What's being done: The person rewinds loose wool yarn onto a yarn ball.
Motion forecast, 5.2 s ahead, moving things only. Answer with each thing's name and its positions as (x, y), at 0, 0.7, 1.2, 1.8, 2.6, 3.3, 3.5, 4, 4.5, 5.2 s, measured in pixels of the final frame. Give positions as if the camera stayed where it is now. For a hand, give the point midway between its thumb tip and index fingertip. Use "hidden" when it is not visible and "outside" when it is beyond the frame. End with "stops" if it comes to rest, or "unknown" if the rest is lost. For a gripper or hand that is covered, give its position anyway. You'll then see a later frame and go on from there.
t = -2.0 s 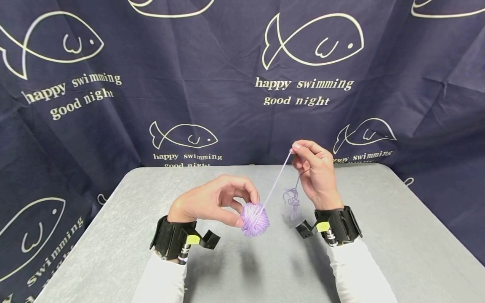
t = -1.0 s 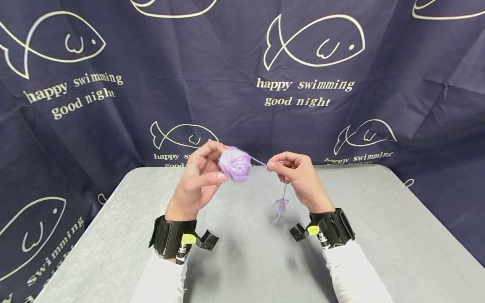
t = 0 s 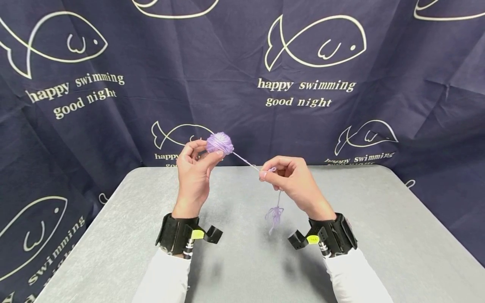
purple yarn ball: (220, 145) (228, 159) (235, 175) (239, 190) (250, 217) (251, 220) (249, 217) (242, 196) (228, 169) (203, 139)
left hand: (211, 149) (222, 160) (231, 176) (234, 192) (245, 215) (244, 219) (242, 215) (231, 195) (214, 172) (192, 142)
right hand: (258, 175) (263, 173) (286, 152) (303, 142) (315, 138) (310, 142) (307, 143) (299, 146) (288, 155) (277, 170)

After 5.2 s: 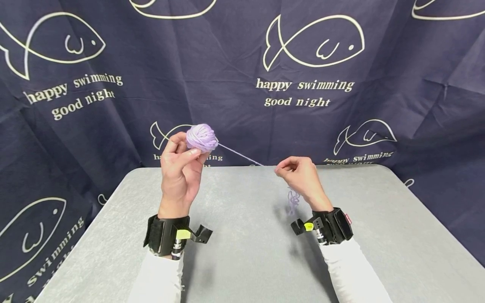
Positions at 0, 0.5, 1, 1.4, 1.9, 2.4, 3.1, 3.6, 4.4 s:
purple yarn ball: (202, 140) (192, 137) (200, 145) (213, 156) (229, 178) (237, 200) (243, 222) (237, 220) (219, 158)
left hand: (190, 143) (182, 141) (193, 147) (206, 157) (223, 178) (231, 201) (234, 220) (228, 217) (205, 161)
right hand: (276, 171) (271, 187) (268, 197) (273, 192) (279, 173) (294, 154) (311, 143) (309, 144) (289, 157)

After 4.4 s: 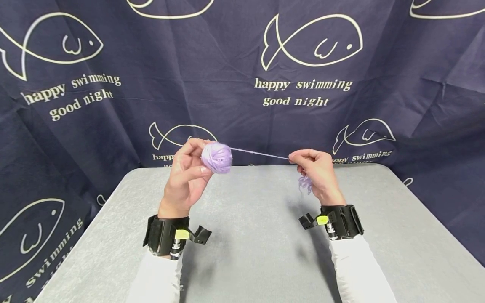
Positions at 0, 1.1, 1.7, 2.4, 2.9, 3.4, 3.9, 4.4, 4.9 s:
purple yarn ball: (217, 158) (208, 143) (221, 158) (236, 189) (240, 205) (243, 220) (248, 229) (244, 212) (227, 167)
left hand: (203, 162) (198, 147) (213, 160) (231, 192) (236, 208) (237, 221) (239, 226) (231, 210) (212, 171)
right hand: (288, 157) (271, 190) (272, 190) (282, 165) (294, 152) (309, 143) (314, 143) (301, 151) (289, 161)

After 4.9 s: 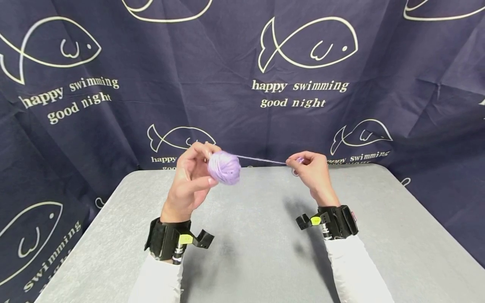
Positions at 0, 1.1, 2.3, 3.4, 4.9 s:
purple yarn ball: (224, 168) (205, 148) (232, 202) (236, 199) (202, 146)
left hand: (210, 173) (196, 152) (227, 205) (224, 199) (196, 145)
right hand: (286, 162) (271, 209) (292, 156) (300, 148) (268, 191)

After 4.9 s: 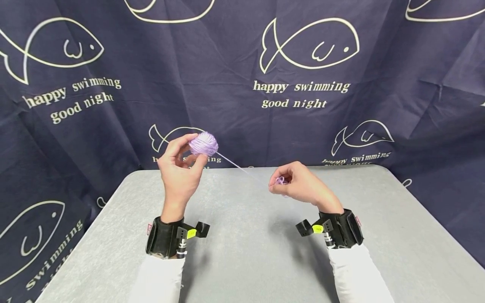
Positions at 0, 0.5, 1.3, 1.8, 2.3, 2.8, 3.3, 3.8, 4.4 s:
purple yarn ball: (203, 146) (219, 156) (253, 206) (255, 216) (239, 175) (222, 145) (228, 154) (243, 186) (253, 210)
left hand: (198, 145) (216, 158) (248, 208) (247, 217) (232, 178) (216, 152) (224, 157) (240, 188) (248, 210)
right hand: (269, 191) (267, 204) (293, 157) (289, 149) (269, 162) (248, 187) (246, 193) (267, 162) (273, 155)

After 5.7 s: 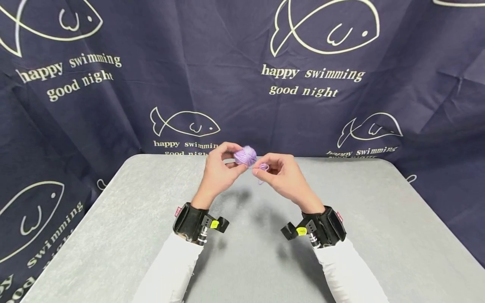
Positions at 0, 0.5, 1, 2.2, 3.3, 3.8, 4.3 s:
purple yarn ball: (246, 157) (251, 182) (257, 201) (239, 143) (255, 182) (262, 195) (261, 179)
left hand: (242, 158) (247, 185) (252, 201) (232, 146) (251, 185) (257, 195) (253, 181)
right hand: (251, 172) (270, 156) (289, 144) (244, 182) (281, 147) (288, 142) (277, 149)

